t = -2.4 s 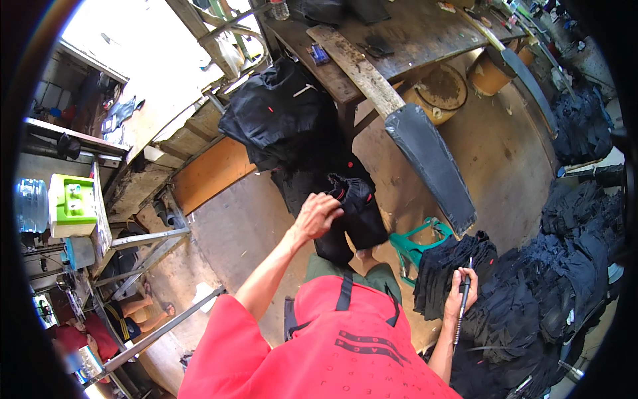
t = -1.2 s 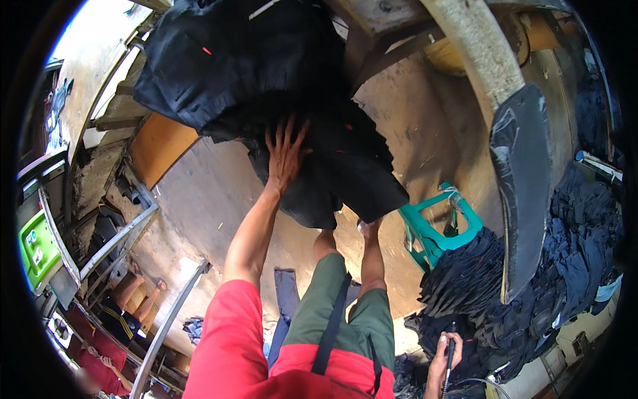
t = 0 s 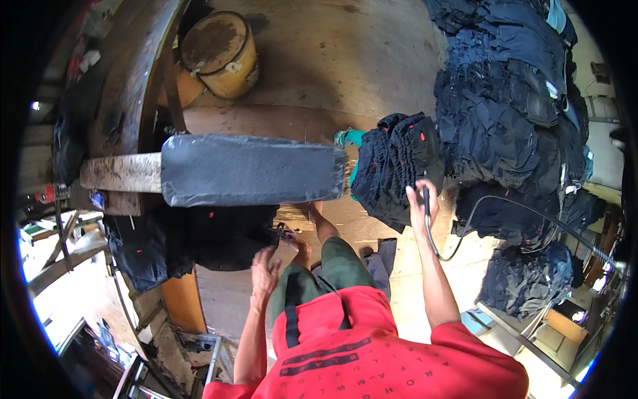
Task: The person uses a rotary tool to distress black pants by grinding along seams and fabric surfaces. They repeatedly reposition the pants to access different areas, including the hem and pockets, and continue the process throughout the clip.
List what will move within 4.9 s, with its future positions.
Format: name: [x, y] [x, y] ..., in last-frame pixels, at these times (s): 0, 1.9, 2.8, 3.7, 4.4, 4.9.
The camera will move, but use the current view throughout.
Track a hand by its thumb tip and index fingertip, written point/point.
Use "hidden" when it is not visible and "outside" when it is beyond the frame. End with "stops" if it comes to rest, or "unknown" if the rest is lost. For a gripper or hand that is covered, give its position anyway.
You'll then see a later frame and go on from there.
black rotary tool with flexible shaft: [426, 199] [330, 145] [358, 122] [288, 153] [241, 182] [242, 180]
black shorts with red hexagon patch: [411, 160] [274, 192] [341, 176] [239, 177] [233, 157] [235, 158]
left hand: [279, 261]/[273, 246] [238, 173]/[219, 150] [321, 185]/[311, 190] [234, 176]/[208, 141] [223, 177]/[200, 142] [224, 176]/[198, 142]
right hand: [409, 188]/[419, 183] [293, 148]/[306, 125] [329, 133]/[332, 116] [271, 143]/[270, 125] [237, 179]/[229, 164] [237, 178]/[227, 162]

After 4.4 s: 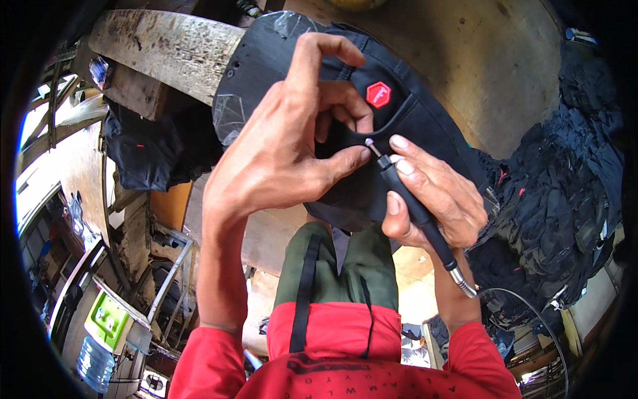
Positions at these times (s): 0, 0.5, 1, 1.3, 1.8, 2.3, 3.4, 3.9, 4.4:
black rotary tool with flexible shaft: [411, 207] [412, 204] [417, 201] [420, 200] [425, 196] [429, 194] [440, 180] [444, 176] [438, 185]
left hand: [360, 152]/[353, 62] [361, 153]/[349, 58] [364, 151]/[344, 57] [364, 153]/[343, 57] [363, 156]/[339, 58] [363, 158]/[334, 59] [360, 158]/[343, 65] [361, 156]/[350, 69] [367, 157]/[343, 64]
right hand: [395, 186]/[405, 157] [395, 182]/[405, 154] [403, 184]/[413, 154] [405, 183]/[417, 154] [410, 180]/[423, 150] [413, 175]/[428, 148] [425, 164]/[438, 136] [427, 157]/[444, 130] [425, 167]/[436, 139]

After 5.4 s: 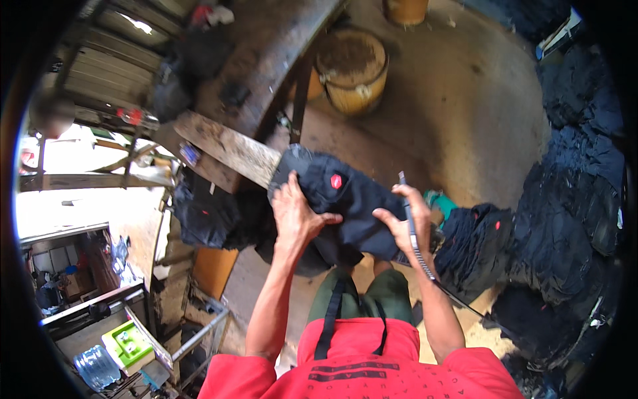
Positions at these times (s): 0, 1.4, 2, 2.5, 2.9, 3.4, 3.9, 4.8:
black rotary tool with flexible shaft: [409, 214] [364, 174] [331, 165] [316, 174] [317, 175] [322, 178] [318, 169] [323, 167]
black shorts with red hexagon patch: [349, 209] [301, 183] [293, 185] [287, 181] stops
left hand: [338, 217]/[292, 175] [284, 171]/[259, 139] [291, 150]/[281, 147] stops
right hand: [382, 205]/[398, 191] [333, 175]/[346, 157] [318, 164]/[317, 151] [309, 170]/[303, 157] [312, 170]/[305, 158] [317, 174]/[311, 161] [312, 166]/[307, 153] [319, 163]/[313, 150]

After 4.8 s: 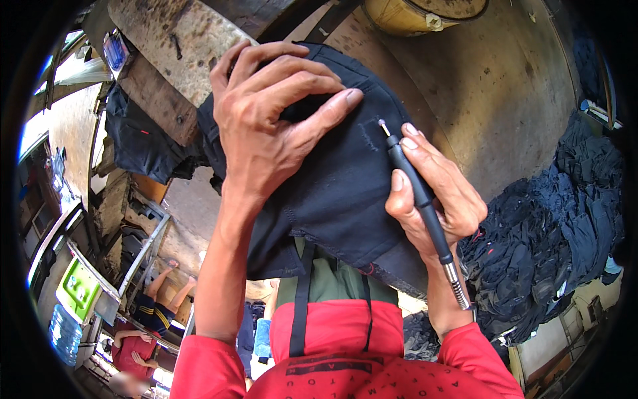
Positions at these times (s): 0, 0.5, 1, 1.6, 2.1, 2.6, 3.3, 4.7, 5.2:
black rotary tool with flexible shaft: [418, 192] [421, 201] [417, 211] [418, 210] [401, 206] [408, 218] [404, 202] [419, 212] [415, 219]
right hand: [406, 168]/[409, 138] [413, 179]/[414, 148] [406, 192]/[407, 164] [404, 191]/[406, 165] [394, 188]/[391, 161] [394, 199]/[398, 174] [390, 181]/[390, 154] [408, 195]/[412, 166] [409, 202]/[407, 172]

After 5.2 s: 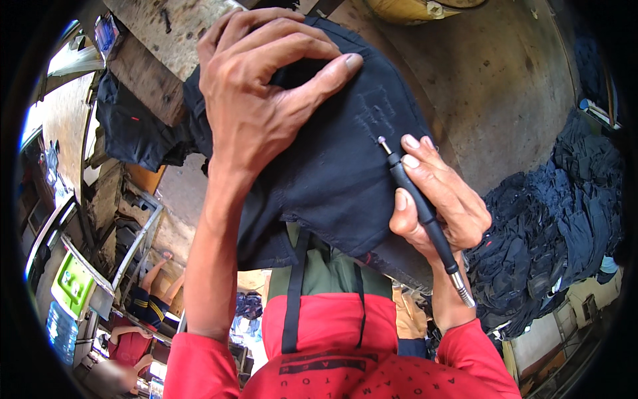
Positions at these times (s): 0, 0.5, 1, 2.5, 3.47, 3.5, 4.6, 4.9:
black rotary tool with flexible shaft: [419, 203] [433, 205] [379, 255] [391, 257] [409, 281] [405, 278] [396, 276] [399, 274]
left hand: [340, 67]/[330, 57] [344, 72]/[341, 28] [328, 216]/[364, 106] unknown
right hand: [412, 186]/[411, 152] [417, 190]/[422, 162] [364, 233]/[364, 219] [378, 233]/[381, 217] [397, 265]/[404, 254] [394, 264]/[400, 253] [387, 260]/[388, 249] [391, 258]/[395, 247]

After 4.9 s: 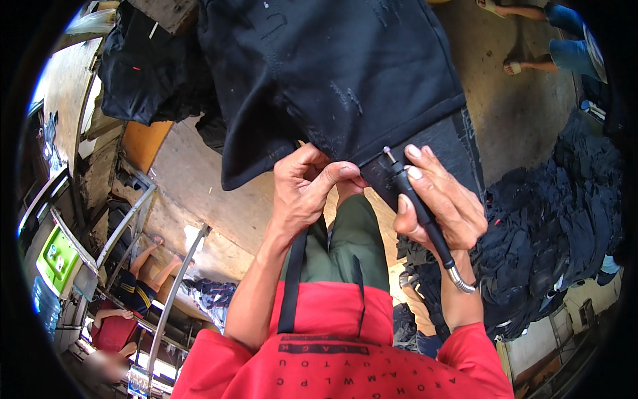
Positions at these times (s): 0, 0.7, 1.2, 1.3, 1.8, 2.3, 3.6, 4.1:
black rotary tool with flexible shaft: [418, 206] [430, 196] [442, 188] [445, 188] [461, 181] [460, 178] [436, 196] [420, 205]
left hand: [350, 164]/[343, 170] [347, 163]/[340, 165] [346, 166]/[339, 169] [346, 167]/[340, 167] [338, 164]/[338, 161] [328, 159]/[330, 160] [334, 158]/[339, 154] [335, 158]/[342, 150]
right hand: [406, 188]/[411, 166] [419, 179]/[430, 153] [433, 171]/[447, 146] [437, 168]/[451, 144] [451, 166]/[466, 142] [450, 160]/[464, 136] [427, 180]/[435, 153] [404, 187]/[412, 165]

